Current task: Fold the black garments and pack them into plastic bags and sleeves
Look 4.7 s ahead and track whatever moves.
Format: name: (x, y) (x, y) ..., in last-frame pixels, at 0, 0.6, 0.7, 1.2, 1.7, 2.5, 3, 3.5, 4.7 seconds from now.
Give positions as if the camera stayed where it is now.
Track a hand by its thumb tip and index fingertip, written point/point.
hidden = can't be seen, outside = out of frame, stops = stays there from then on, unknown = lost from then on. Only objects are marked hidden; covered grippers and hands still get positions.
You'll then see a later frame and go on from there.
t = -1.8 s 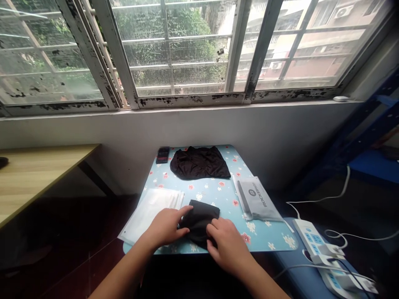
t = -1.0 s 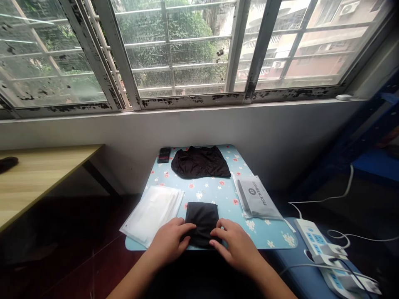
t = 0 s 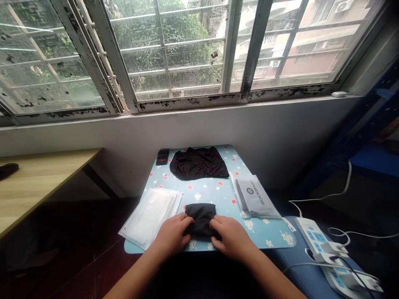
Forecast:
black fabric garment: (201, 221) (199, 223) (200, 223) (198, 224) (203, 230) (202, 228) (199, 223) (199, 221) (204, 220)
frosted plastic zip bag with logo: (152, 215) (152, 215) (152, 215) (150, 213) (192, 190) (198, 193) (199, 191) (200, 190) (205, 194)
left hand: (187, 236)/(193, 226) (181, 228)/(180, 226) (166, 220)/(165, 217) (150, 221)/(152, 224) (187, 196)/(187, 198) (191, 207)/(200, 200) (191, 200)/(198, 198) (188, 204)/(196, 200) (202, 194)/(205, 183)
right hand: (215, 238)/(214, 235) (214, 238)/(217, 240) (215, 235)/(218, 242) (204, 214)/(200, 210) (199, 216)/(198, 213) (198, 207)/(195, 205) (199, 202)/(203, 202) (204, 202)/(203, 197) (201, 240)/(197, 217)

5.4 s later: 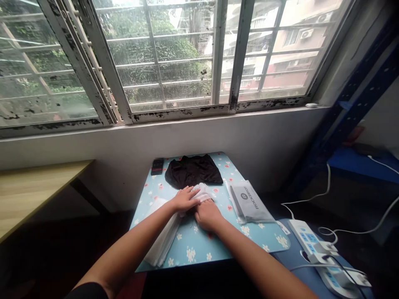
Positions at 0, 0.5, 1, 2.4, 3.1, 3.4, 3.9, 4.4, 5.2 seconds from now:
black fabric garment: (199, 208) (201, 223) (199, 211) (200, 210) (200, 207) (198, 205) (201, 215) (202, 222) (200, 225)
frosted plastic zip bag with logo: (199, 198) (198, 211) (198, 203) (197, 204) (195, 203) (193, 203) (197, 214) (199, 220) (197, 228)
left hand: (199, 201)/(199, 190) (198, 206)/(200, 197) (199, 208)/(201, 195) (196, 203)/(198, 193) (182, 219)/(183, 224) (177, 213)/(181, 213) (176, 206)/(175, 206) (175, 205)/(173, 209) (190, 228)/(193, 229)
right hand: (195, 212)/(193, 205) (197, 249)/(193, 231) (188, 226)/(192, 215) (194, 240)/(192, 223) (185, 239)/(185, 219) (195, 225)/(189, 212) (201, 225)/(202, 201) (220, 211)/(220, 214) (199, 226)/(198, 228)

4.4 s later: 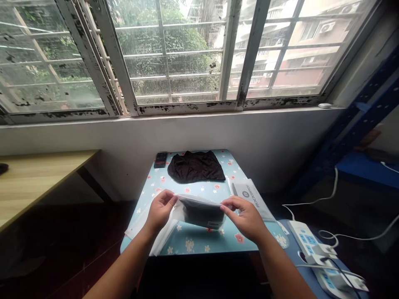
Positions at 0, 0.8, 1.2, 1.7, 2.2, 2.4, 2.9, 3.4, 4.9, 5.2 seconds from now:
frosted plastic zip bag with logo: (201, 212) (199, 218) (194, 217) (207, 219) (247, 188) stops
black fabric garment: (196, 166) (196, 166) (196, 166) (196, 166) (196, 166) (196, 166) (196, 165) (196, 165) (195, 208) (196, 219)
left hand: (177, 196)/(175, 200) (192, 219)/(195, 220) (169, 206)/(170, 210) (177, 197)/(176, 197) (177, 219)/(177, 203) (173, 210)/(170, 198) (173, 180)/(177, 176) (178, 181)/(179, 176) (161, 191)/(162, 192) (153, 217)/(158, 210)
right hand: (222, 205)/(221, 208) (200, 217)/(199, 219) (229, 218)/(229, 219) (218, 230)/(212, 212) (258, 208)/(242, 194) (256, 206)/(243, 199) (219, 178)/(220, 179) (221, 164)/(219, 165) (229, 180)/(225, 181) (241, 223)/(234, 217)

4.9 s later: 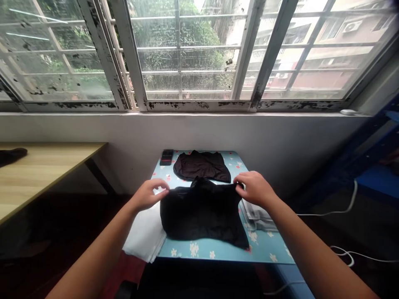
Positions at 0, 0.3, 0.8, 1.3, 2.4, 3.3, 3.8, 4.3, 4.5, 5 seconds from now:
black fabric garment: (203, 212) (203, 224) (203, 223) (214, 230) (197, 220) (201, 230) (204, 227) (204, 229) stops
frosted plastic zip bag with logo: (147, 231) (147, 231) (147, 231) (147, 231) (147, 231) (147, 231) (147, 231) (147, 231) (147, 231) (158, 219)
left hand: (168, 191)/(169, 192) (159, 218)/(164, 211) (169, 205)/(166, 212) (199, 228)/(208, 216) (189, 209)/(198, 203) (181, 248)/(184, 246) (189, 247)/(195, 245) (167, 241)/(170, 232) (155, 238)/(155, 226) (153, 231)/(155, 229)
right hand: (240, 186)/(236, 186) (252, 234)/(244, 226) (236, 214)/(234, 212) (236, 231)/(232, 221) (179, 237)/(184, 229) (217, 247)/(216, 253) (222, 243)/(218, 245) (214, 239)/(220, 249) (212, 227)/(213, 230) (197, 210)/(196, 203)

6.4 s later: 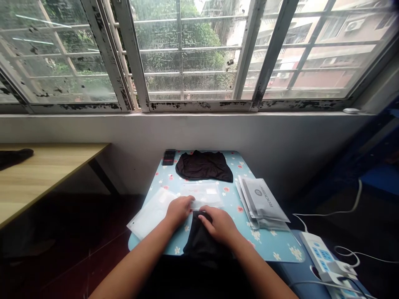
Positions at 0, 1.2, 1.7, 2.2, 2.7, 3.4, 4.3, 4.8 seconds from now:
black fabric garment: (204, 237) (204, 228) (216, 242) (215, 236) (207, 228) (206, 232) (209, 229) (207, 213)
frosted plastic zip bag with logo: (201, 197) (201, 197) (212, 210) (210, 212) (208, 207) stops
left hand: (190, 205)/(195, 200) (189, 209)/(196, 209) (205, 219)/(205, 221) (217, 212)/(219, 203) (215, 206)/(217, 199) (215, 206)/(216, 198) (214, 205)/(216, 198) (216, 210)/(217, 197)
right hand: (202, 216)/(199, 213) (215, 206)/(215, 201) (215, 273)/(202, 244) (226, 274)/(202, 236) (210, 240)/(195, 222) (224, 251)/(213, 217) (210, 253)/(204, 229) (203, 223)/(200, 216)

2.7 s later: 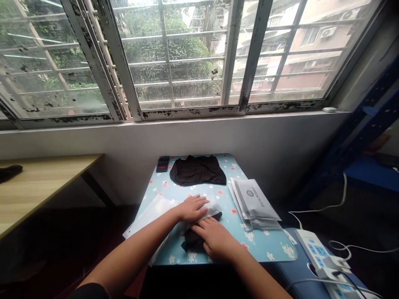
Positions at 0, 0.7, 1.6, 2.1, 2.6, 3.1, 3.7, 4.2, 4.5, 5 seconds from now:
black fabric garment: (201, 233) (201, 237) (203, 234) (201, 218) (202, 215) (202, 212) (204, 209) (204, 213) (208, 213) (200, 225)
frosted plastic zip bag with logo: (201, 211) (202, 210) (201, 210) (201, 210) (201, 209) (200, 207) (201, 205) (200, 205) (200, 208) (194, 221)
left hand: (208, 209)/(210, 202) (209, 209)/(210, 201) (208, 209)/(210, 201) (209, 213)/(210, 201) (207, 209)/(210, 201) (192, 207)/(196, 201) (189, 215)/(194, 204) (183, 226)/(188, 225) (189, 227)/(193, 232) (187, 235)/(190, 241)
right hand: (203, 245)/(188, 228) (219, 255)/(207, 220) (204, 259)/(198, 234) (197, 228)/(194, 221) (196, 241)/(200, 220) (195, 238)/(197, 220) (189, 237)/(191, 222) (194, 238)/(191, 228) (196, 233)/(190, 233) (213, 227)/(212, 229)

